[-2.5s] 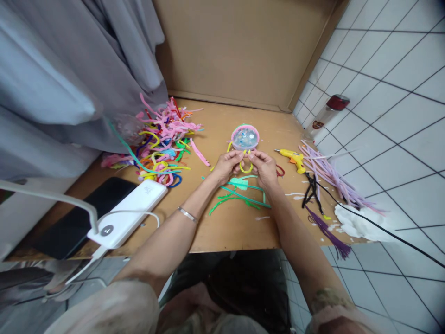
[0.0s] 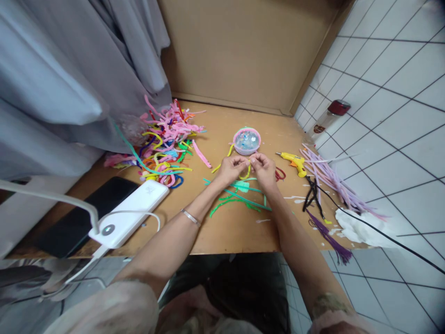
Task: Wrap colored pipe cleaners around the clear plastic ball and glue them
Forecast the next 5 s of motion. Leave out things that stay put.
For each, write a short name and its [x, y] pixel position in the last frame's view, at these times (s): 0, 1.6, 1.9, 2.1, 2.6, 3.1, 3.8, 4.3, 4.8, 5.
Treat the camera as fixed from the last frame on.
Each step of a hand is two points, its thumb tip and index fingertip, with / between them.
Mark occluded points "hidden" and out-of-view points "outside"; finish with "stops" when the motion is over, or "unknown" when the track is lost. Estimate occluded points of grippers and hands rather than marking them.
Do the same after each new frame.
yellow pipe cleaner: [246, 175] [248, 161] [246, 162] [245, 161] [236, 151] stops
yellow hot glue gun: [295, 162] [289, 158] [292, 148] [295, 139] [275, 144] stops
left hand: [253, 162]/[247, 168] [248, 151]/[247, 156] [247, 151]/[244, 156] [247, 150]/[244, 156] [242, 148]/[242, 154] stops
right hand: [249, 157]/[250, 162] [286, 161]/[297, 161] unknown

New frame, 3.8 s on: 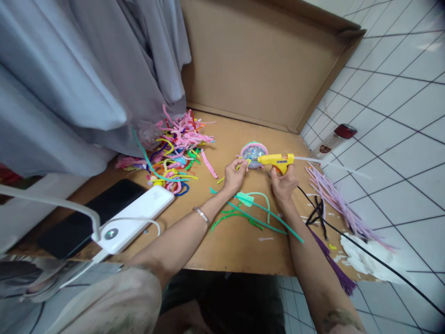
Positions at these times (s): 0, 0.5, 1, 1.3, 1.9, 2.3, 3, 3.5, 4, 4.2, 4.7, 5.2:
yellow hot glue gun: [279, 161] [279, 161] [280, 161] [279, 161] [280, 161] [281, 161] [278, 161] [277, 161] [277, 161] [278, 161] [284, 160] [297, 168]
right hand: [275, 169]/[280, 166] [275, 169]/[281, 166] [276, 168]/[282, 168] [275, 169]/[281, 168] [276, 169]/[281, 167] [277, 169]/[282, 168] [275, 169]/[281, 167] [273, 169]/[279, 168] [273, 169]/[279, 167] [274, 169]/[280, 167] [279, 167]/[285, 167] [295, 176]/[304, 173]

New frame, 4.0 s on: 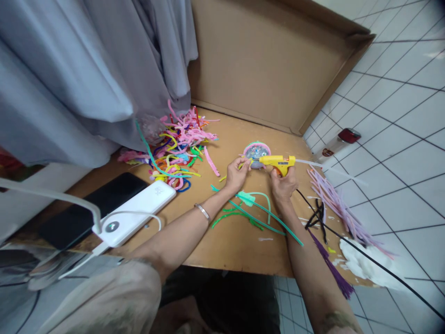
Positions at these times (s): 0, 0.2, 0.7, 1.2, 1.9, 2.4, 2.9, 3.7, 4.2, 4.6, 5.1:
yellow pipe cleaner: [244, 163] [245, 163] [244, 163] [245, 164] [245, 165] [251, 168] [249, 171] [252, 177] stops
yellow hot glue gun: [280, 162] [281, 162] [287, 162] [299, 170] [298, 175] [300, 180] stops
left hand: [251, 160]/[250, 166] [251, 160]/[250, 166] [251, 159]/[249, 168] [250, 161]/[248, 168] [251, 162]/[249, 169] [256, 167]/[255, 169] [250, 162]/[249, 165] [256, 167]/[251, 168] stops
right hand: [275, 170]/[281, 169] [276, 170]/[282, 168] [281, 169]/[287, 169] [297, 178]/[306, 176] [296, 172]/[299, 169] [256, 170]/[254, 169] [253, 166]/[252, 169] [256, 169]/[254, 170] stops

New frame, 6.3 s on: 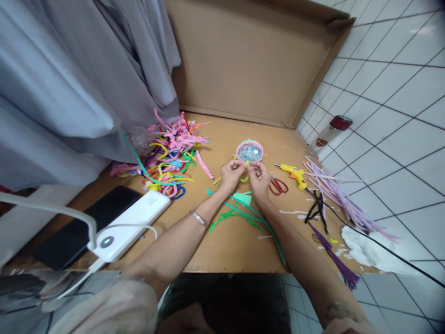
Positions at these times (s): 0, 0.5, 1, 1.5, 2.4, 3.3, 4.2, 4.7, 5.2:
yellow pipe cleaner: [246, 175] [248, 176] [248, 177] [249, 177] [251, 173] [250, 167] [243, 167] [242, 164] [248, 174]
left hand: [250, 165]/[244, 166] [253, 166]/[247, 168] [253, 165]/[247, 169] [255, 167]/[247, 170] [251, 163]/[247, 167] [248, 161]/[244, 167] [257, 168]/[253, 172] [248, 158]/[247, 166] [253, 168]/[248, 174]
right hand: [249, 168]/[249, 166] [252, 167]/[250, 166] [252, 165]/[251, 165] [252, 165]/[252, 167] [258, 167]/[258, 168] [259, 163]/[261, 165] [251, 162]/[255, 167] [251, 165]/[254, 168] [255, 170]/[255, 171]

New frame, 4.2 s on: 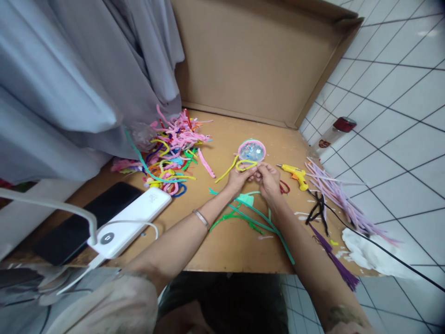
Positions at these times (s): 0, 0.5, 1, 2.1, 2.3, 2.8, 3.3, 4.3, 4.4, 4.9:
yellow pipe cleaner: [245, 166] [245, 164] [250, 174] [247, 174] [247, 175] [249, 176] [249, 171] [251, 174] [251, 174] [247, 173]
left hand: [259, 168]/[255, 171] [250, 157]/[249, 166] [255, 168]/[251, 173] [250, 168]/[250, 172] [253, 167]/[250, 172] [258, 169]/[251, 174] [257, 173]/[253, 177] [254, 171]/[251, 177] [253, 170]/[251, 176] [250, 168]/[246, 175]
right hand: [254, 162]/[257, 167] [254, 164]/[256, 168] [257, 170]/[257, 171] [259, 160]/[263, 170] [258, 159]/[266, 174] [253, 165]/[260, 175] [257, 163]/[259, 175] [260, 161]/[262, 173] [260, 161]/[261, 171] [254, 167]/[248, 166]

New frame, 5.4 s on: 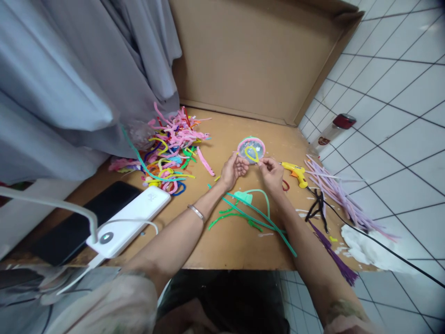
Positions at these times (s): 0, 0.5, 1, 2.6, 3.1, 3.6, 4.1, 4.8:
yellow pipe cleaner: [252, 154] [244, 154] [240, 153] [243, 156] [243, 156] [242, 160] stops
left hand: [242, 150]/[247, 164] [253, 163]/[248, 166] [249, 160]/[244, 163] [252, 160]/[247, 164] [253, 161]/[247, 165] [248, 154]/[243, 163] stops
right hand: [257, 161]/[256, 164] [250, 163]/[252, 168] [249, 163]/[248, 169] [250, 166]/[249, 170] [250, 165]/[250, 172] [254, 166]/[249, 163] [251, 165]/[252, 170] [250, 165]/[251, 171]

